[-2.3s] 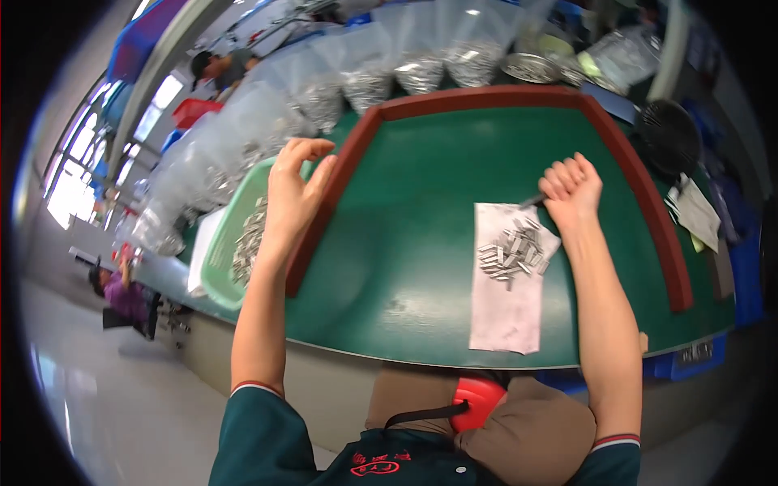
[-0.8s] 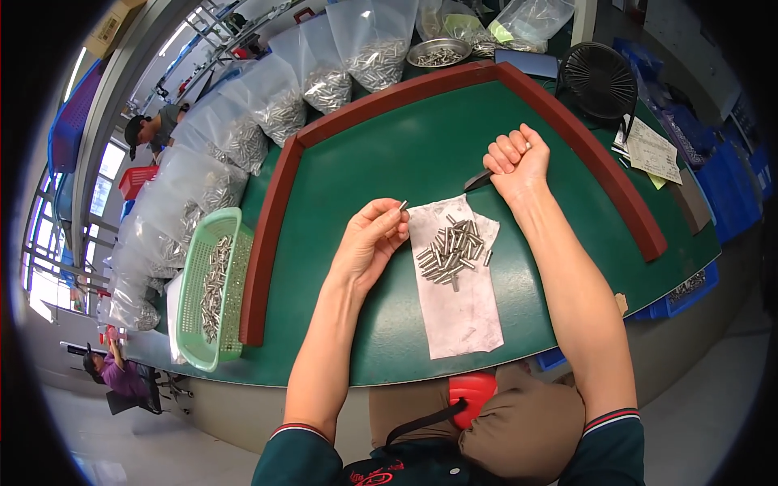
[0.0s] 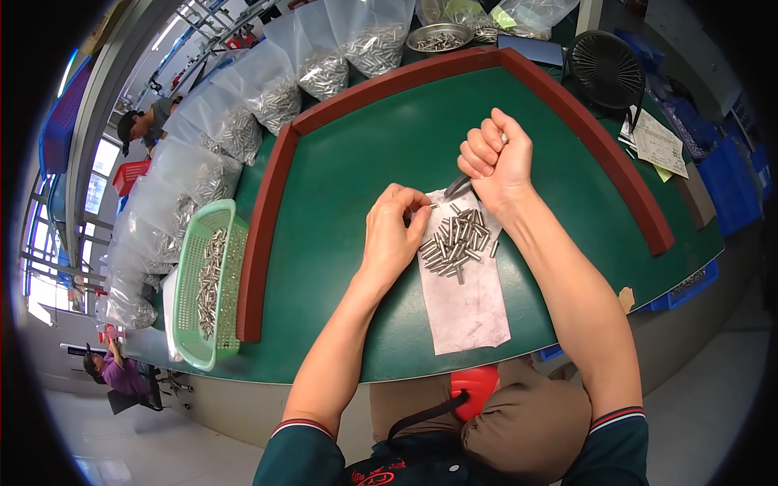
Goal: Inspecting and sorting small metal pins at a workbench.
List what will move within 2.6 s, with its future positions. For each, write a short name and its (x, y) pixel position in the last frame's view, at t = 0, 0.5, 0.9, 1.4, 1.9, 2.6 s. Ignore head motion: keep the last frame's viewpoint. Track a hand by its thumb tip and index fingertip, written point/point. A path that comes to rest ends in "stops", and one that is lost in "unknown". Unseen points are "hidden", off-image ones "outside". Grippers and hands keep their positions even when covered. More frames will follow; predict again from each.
dark metal scraper tool: (459, 186) (449, 197) (446, 198) (443, 199) (461, 178) (468, 177)
left hand: (424, 207)/(419, 204) (420, 207)/(416, 203) (420, 206)/(416, 202) (420, 208)/(418, 203) (422, 201)/(422, 197) (439, 210)/(433, 219)
right hand: (493, 110)/(499, 147) (465, 121)/(474, 161) unknown

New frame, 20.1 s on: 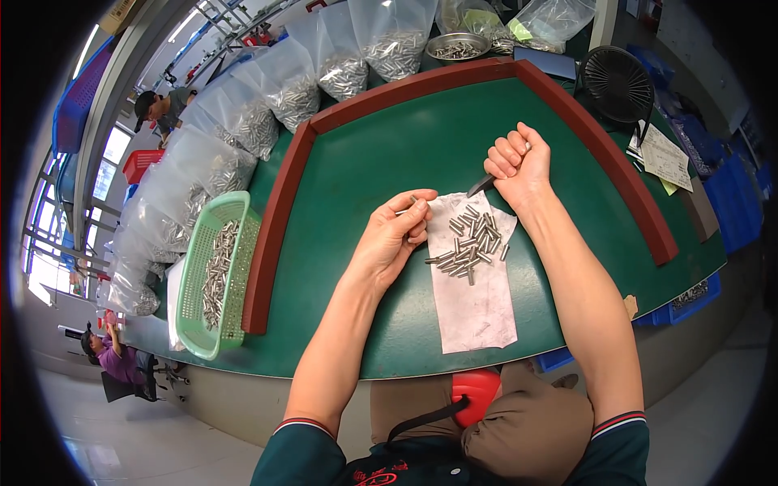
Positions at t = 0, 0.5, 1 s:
left hand: (423, 202)/(430, 198) (427, 204)/(429, 209) (437, 267)/(426, 262)

